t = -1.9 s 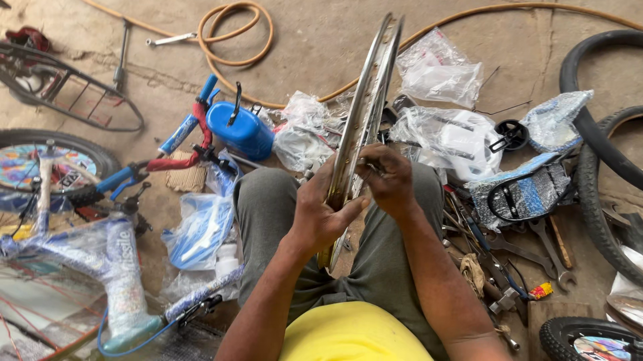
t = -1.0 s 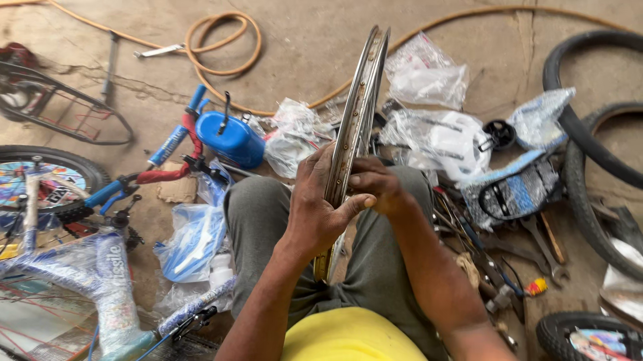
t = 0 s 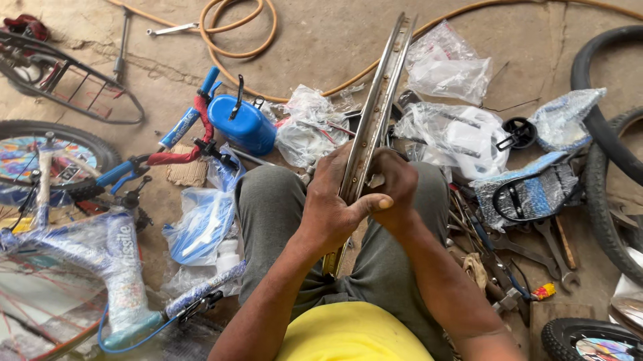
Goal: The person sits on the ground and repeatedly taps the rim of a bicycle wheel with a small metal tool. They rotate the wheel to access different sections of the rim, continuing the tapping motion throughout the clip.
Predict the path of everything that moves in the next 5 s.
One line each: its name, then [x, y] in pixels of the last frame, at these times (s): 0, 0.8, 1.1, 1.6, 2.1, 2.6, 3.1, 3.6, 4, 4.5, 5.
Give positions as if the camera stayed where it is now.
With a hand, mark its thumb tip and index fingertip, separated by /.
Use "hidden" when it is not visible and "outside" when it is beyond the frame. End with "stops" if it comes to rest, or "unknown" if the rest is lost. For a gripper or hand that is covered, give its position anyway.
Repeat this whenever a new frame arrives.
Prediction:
silver spoked bicycle wheel without tire: [367, 145] [360, 150] [355, 149] [351, 154] [361, 155] [371, 156] [369, 156] [368, 155] [373, 151] [376, 151] [368, 156]
small metal spoke wrench: [375, 180] hidden hidden [355, 150] hidden hidden hidden [380, 161] [382, 162] hidden hidden
left hand: [389, 206]/[359, 149] [382, 180]/[354, 140] [373, 174]/[345, 131] [368, 174]/[341, 140] [385, 185]/[344, 124] [400, 193]/[354, 124] [402, 192]/[355, 126] [401, 194]/[357, 127] [404, 199]/[362, 128] [415, 196]/[366, 124] [398, 186]/[353, 124]
right hand: [350, 174]/[364, 165] [346, 187]/[344, 176] [340, 179]/[335, 166] [369, 153]/[368, 145] [364, 149]/[356, 135] [372, 153]/[368, 138] [380, 149]/[362, 133] [355, 160]/[370, 136] [362, 156]/[366, 147] [401, 154]/[386, 138] [364, 143]/[356, 127]

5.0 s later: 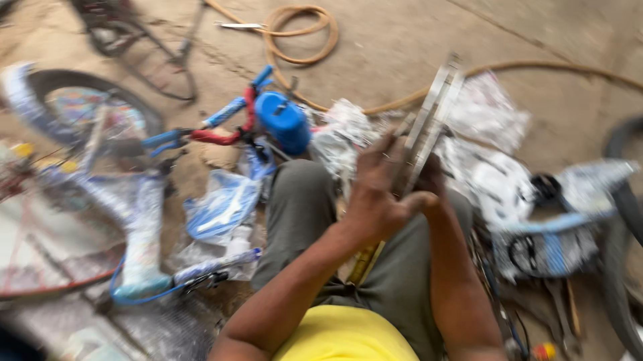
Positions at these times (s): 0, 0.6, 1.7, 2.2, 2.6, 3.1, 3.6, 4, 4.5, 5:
silver spoked bicycle wheel without tire: [410, 168] [409, 165] [407, 171] [408, 171] [412, 171] [409, 172] [406, 170] [400, 172] [396, 172] [404, 175]
small metal spoke wrench: hidden hidden hidden hidden hidden hidden [402, 166] [393, 166] [390, 160] [403, 158]
left hand: [432, 202]/[403, 137] [430, 210]/[401, 143] [423, 195]/[401, 149] [425, 195]/[404, 147] [430, 201]/[403, 140] [430, 197]/[401, 140] [424, 177]/[401, 137] [413, 173]/[395, 136] [406, 174]/[384, 137] [418, 181]/[393, 130]
right hand: [402, 159]/[399, 143] [398, 167]/[407, 156] [402, 173]/[401, 155] [405, 169]/[396, 155] [425, 195]/[405, 153] [402, 178]/[401, 165] [399, 167]/[399, 154] [390, 170]/[388, 157] [392, 170]/[392, 161] [405, 164]/[406, 150]

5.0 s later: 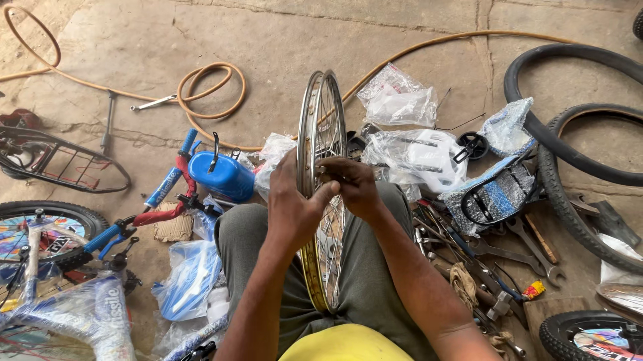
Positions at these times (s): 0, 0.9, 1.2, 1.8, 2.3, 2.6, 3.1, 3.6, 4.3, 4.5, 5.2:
small metal spoke wrench: [321, 171] [335, 186] [325, 181] [333, 187] [325, 179] [326, 180] [332, 182] [339, 185] [342, 185] [343, 185] [344, 178]
left hand: [335, 188]/[297, 152] [344, 194]/[314, 166] [344, 191]/[313, 165] [339, 191]/[313, 168] [344, 195]/[311, 165] [344, 194]/[311, 161] [355, 200]/[314, 155] [359, 202]/[314, 155] [360, 202]/[326, 163] [362, 203]/[327, 166] [340, 213]/[319, 179]
right hand: [326, 176]/[321, 163] [314, 190]/[321, 172] [312, 177]/[326, 182] [326, 192]/[316, 173] [323, 186]/[319, 169] [329, 188]/[323, 175] [343, 186]/[318, 161] [324, 179]/[336, 183] [339, 201]/[323, 168] [323, 182]/[336, 179] [346, 190]/[345, 180]

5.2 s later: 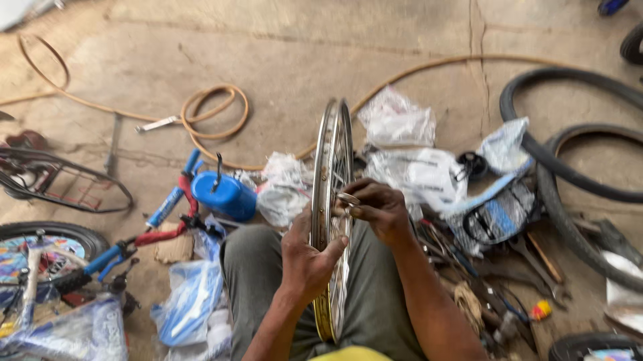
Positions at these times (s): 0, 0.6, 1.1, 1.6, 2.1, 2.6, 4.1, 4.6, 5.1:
silver spoked bicycle wheel without tire: [332, 218] [328, 208] [349, 206] [345, 208] [340, 204] [343, 208] [341, 202] [344, 201] [348, 202]
small metal spoke wrench: [348, 200] hidden hidden hidden [326, 212] hidden hidden hidden hidden
left hand: [345, 235]/[323, 201] [346, 220]/[315, 178] [358, 229]/[324, 184] [352, 224]/[316, 186] [343, 220]/[309, 187] [349, 220]/[317, 186] [338, 219]/[313, 188] [344, 210]/[314, 176] [352, 213]/[324, 175]
right hand: [350, 211]/[349, 201] [335, 196]/[321, 187] [344, 214]/[321, 201] [331, 215]/[319, 192] [306, 214]/[314, 193] [318, 210]/[312, 194] [310, 191]/[295, 186] [320, 203]/[315, 186] [342, 197]/[323, 180]

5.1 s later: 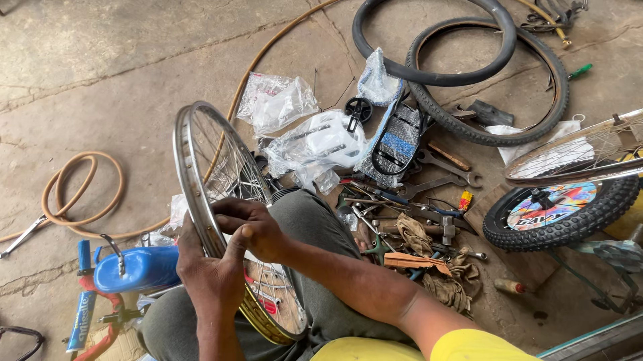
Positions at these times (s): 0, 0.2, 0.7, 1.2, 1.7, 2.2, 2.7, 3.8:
silver spoked bicycle wheel without tire: [239, 221] [244, 217] [231, 221] [233, 224] [222, 226] [218, 228] [220, 235] [215, 227]
small metal spoke wrench: hidden hidden [219, 238] [227, 235] hidden hidden hidden [237, 218]
left hand: [248, 230]/[199, 209] [252, 224]/[198, 200] [236, 233]/[188, 216] [239, 234]/[194, 217] [254, 237]/[190, 220] [261, 240]/[191, 218] [260, 235]/[210, 218] [248, 262]/[197, 240]
right hand: [232, 219]/[208, 210] [246, 223]/[216, 206] [209, 254]/[203, 222] [206, 240]/[214, 231] [228, 216]/[211, 215] [256, 236]/[213, 216] [237, 240]/[238, 225] [236, 228]/[235, 220]

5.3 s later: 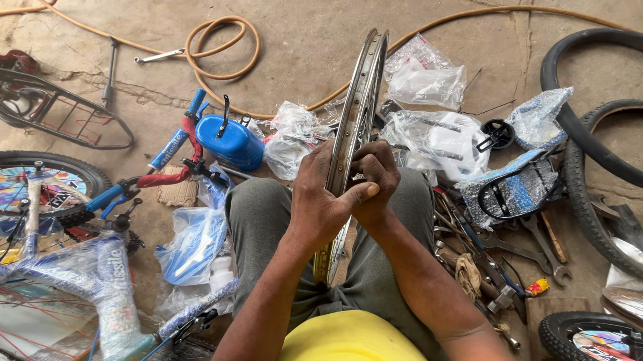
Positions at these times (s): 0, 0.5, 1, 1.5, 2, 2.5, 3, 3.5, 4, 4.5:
silver spoked bicycle wheel without tire: [351, 155] [345, 158] [345, 157] [340, 162] [342, 166] [345, 168] [359, 160] [342, 165] [350, 165] [344, 163]
small metal spoke wrench: [358, 176] [351, 167] [353, 167] hidden hidden hidden hidden hidden [359, 176] [364, 137]
left hand: [375, 191]/[340, 141] [370, 190]/[339, 144] [373, 193]/[339, 145] [366, 186]/[335, 150] [372, 195]/[341, 158] [380, 192]/[341, 144] [389, 191]/[355, 136] [368, 185]/[338, 148] [379, 191]/[347, 145] [375, 195]/[346, 149]
right hand: [344, 169]/[353, 172] [353, 175]/[347, 161] [358, 176]/[353, 160] [349, 178]/[347, 166] [355, 167]/[347, 155] [354, 161]/[336, 151] [389, 185]/[356, 156] [332, 171]/[339, 156] [347, 166]/[355, 165] [365, 152]/[372, 145]

